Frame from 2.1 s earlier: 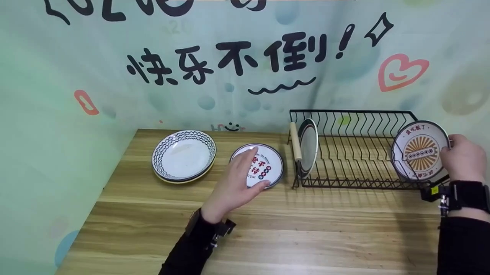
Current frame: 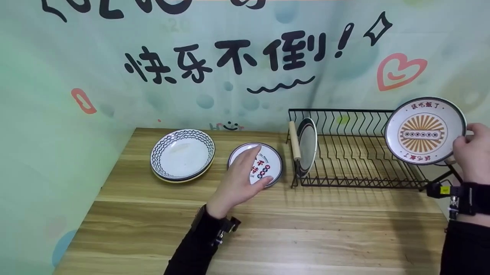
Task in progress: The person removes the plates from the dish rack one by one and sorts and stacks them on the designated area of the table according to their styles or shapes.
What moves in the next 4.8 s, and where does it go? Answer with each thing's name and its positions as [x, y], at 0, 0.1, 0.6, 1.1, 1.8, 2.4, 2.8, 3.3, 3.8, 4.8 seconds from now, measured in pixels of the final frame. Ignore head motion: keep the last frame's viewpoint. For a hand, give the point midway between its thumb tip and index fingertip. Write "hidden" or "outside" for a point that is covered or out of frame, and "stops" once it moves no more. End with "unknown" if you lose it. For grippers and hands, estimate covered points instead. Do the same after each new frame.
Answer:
white plate with orange sunburst: [424, 131] [422, 131] [409, 127] [398, 123] [385, 116] [371, 112] [349, 113] [327, 118] [309, 126] [288, 141]
left hand: [264, 157] [264, 156] [264, 152] [258, 148] [248, 143] [242, 140] [241, 139] [244, 139] [247, 139] [254, 143]
right hand: [463, 127] [461, 127] [449, 125] [435, 126] [418, 124] [406, 119] [382, 117] [362, 120] [344, 126] [323, 137]

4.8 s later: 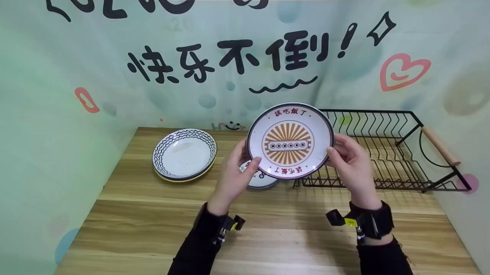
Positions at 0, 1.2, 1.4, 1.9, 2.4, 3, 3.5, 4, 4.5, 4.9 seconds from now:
white plate with orange sunburst: [290, 141] [278, 142] [272, 138] [256, 133] [250, 135] [248, 140] [248, 145] [249, 151] [251, 156] [254, 159]
left hand: [256, 143] [245, 147] [239, 145] [227, 141] [224, 140] [222, 144] [223, 147] [227, 152] [230, 154] [233, 157]
right hand: [326, 137] [317, 137] [318, 136] [318, 135] [319, 136] [321, 134] [321, 133] [325, 128] [322, 125] [320, 125]

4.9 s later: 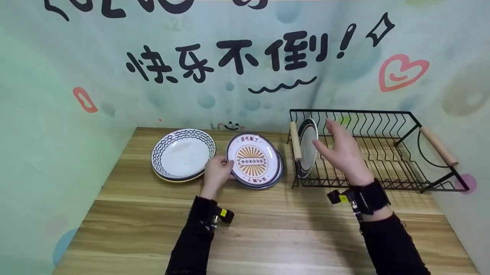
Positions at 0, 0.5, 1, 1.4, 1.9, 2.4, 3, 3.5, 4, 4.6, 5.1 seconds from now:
left hand: [232, 157] [232, 159] [232, 161] [231, 162] [232, 164] [233, 166] [234, 160] [235, 153] [236, 150] [242, 154] [244, 155]

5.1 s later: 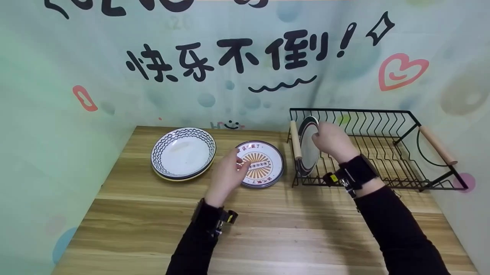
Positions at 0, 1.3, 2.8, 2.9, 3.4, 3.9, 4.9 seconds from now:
white plate with dark green rim and red ring: [309, 144] [322, 141] [334, 126] [333, 126] [324, 128] [317, 134] [305, 143]
left hand: [244, 154] [253, 149] [246, 137] [245, 137] [247, 138] [249, 139] [251, 139]
right hand: [316, 130] [339, 124] [362, 112] [361, 112] [352, 115] [344, 122] [333, 131]

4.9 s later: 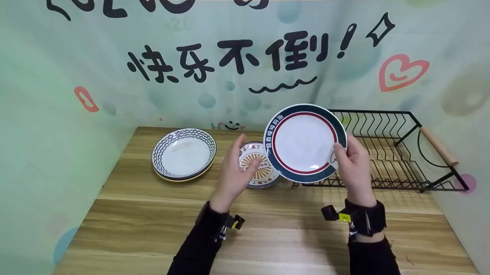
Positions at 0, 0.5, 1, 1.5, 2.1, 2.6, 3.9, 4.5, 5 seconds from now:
white plate with dark green rim and red ring: [305, 144] [297, 148] [293, 150] [289, 154] [285, 156] [275, 147] [254, 144] [252, 148] [252, 153]
left hand: [251, 140] [253, 141] [253, 142] [254, 146] [252, 148] [240, 143] [225, 143] [226, 147] [227, 150]
right hand: [333, 132] [324, 138] [321, 139] [318, 141] [314, 145] [318, 142] [327, 137] [329, 137] [331, 137]

